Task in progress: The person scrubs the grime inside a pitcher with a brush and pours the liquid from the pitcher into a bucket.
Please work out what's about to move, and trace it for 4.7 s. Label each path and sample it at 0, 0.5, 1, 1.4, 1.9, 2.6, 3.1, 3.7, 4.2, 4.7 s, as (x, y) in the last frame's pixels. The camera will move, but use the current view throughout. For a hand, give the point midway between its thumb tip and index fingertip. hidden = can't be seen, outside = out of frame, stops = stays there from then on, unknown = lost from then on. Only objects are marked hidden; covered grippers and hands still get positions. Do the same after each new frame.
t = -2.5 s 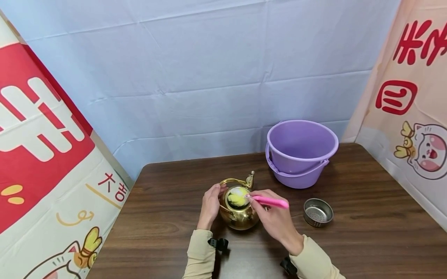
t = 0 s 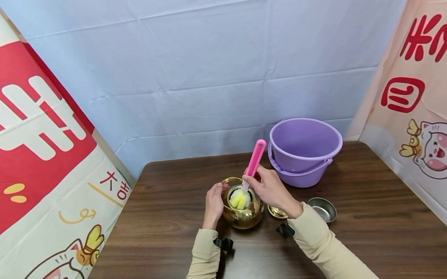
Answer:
pink-handled sponge brush: (249, 174) (247, 177) (249, 181) (250, 182) (250, 183) (251, 182) (255, 184) (260, 181) stops
right hand: (249, 176) (247, 181) (249, 185) (251, 186) (252, 187) (252, 184) (255, 186) (258, 183) stops

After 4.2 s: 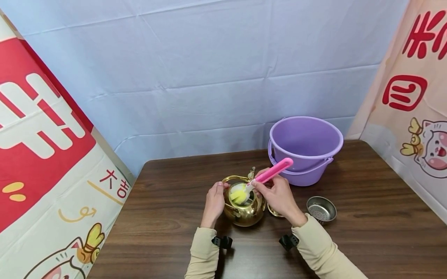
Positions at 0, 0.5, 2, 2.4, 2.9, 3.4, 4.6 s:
pink-handled sponge brush: (261, 180) (258, 178) (249, 178) (250, 179) (250, 177) (247, 177) (242, 179)
right hand: (258, 181) (256, 181) (249, 183) (250, 182) (250, 180) (247, 179) (243, 184)

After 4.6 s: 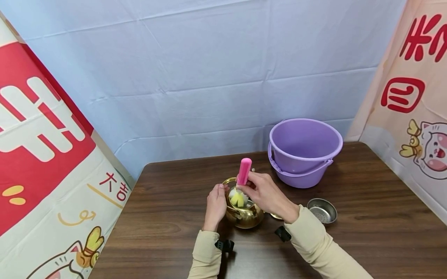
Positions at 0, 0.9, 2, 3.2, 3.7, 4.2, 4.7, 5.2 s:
pink-handled sponge brush: (242, 181) (246, 184) (248, 188) (257, 181) (258, 179) (258, 179) (256, 175) (248, 178)
right hand: (243, 186) (247, 189) (250, 190) (255, 184) (256, 182) (257, 182) (255, 179) (248, 183)

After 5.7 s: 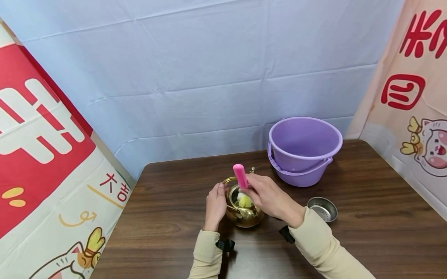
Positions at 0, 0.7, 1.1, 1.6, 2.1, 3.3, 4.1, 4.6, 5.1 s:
pink-handled sponge brush: (244, 185) (246, 189) (245, 190) (250, 186) (254, 181) (254, 180) (254, 182) (256, 179) (252, 175)
right hand: (245, 189) (248, 189) (248, 191) (251, 189) (253, 184) (253, 184) (255, 186) (256, 180) (253, 177)

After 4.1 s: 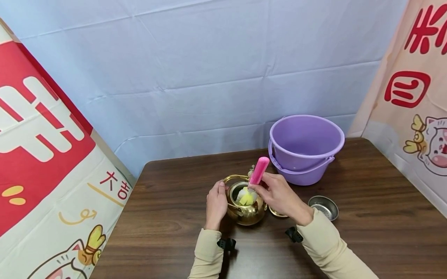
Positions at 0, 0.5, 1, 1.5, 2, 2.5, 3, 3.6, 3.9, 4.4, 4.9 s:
pink-handled sponge brush: (254, 181) (256, 178) (252, 174) (246, 175) (243, 177) (244, 180) (250, 179) (251, 173) (249, 171) (242, 170) (239, 173)
right hand: (255, 185) (257, 179) (253, 176) (247, 177) (244, 181) (245, 185) (250, 185) (252, 177) (249, 172) (243, 171) (240, 175)

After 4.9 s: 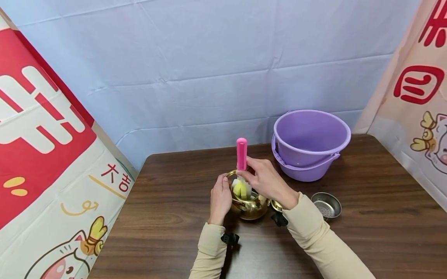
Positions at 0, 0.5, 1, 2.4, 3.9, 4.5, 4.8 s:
pink-handled sponge brush: (242, 168) (243, 171) (252, 167) (242, 168) (253, 165) (246, 166) (245, 168)
right hand: (242, 171) (245, 176) (253, 171) (244, 172) (254, 168) (247, 169) (246, 172)

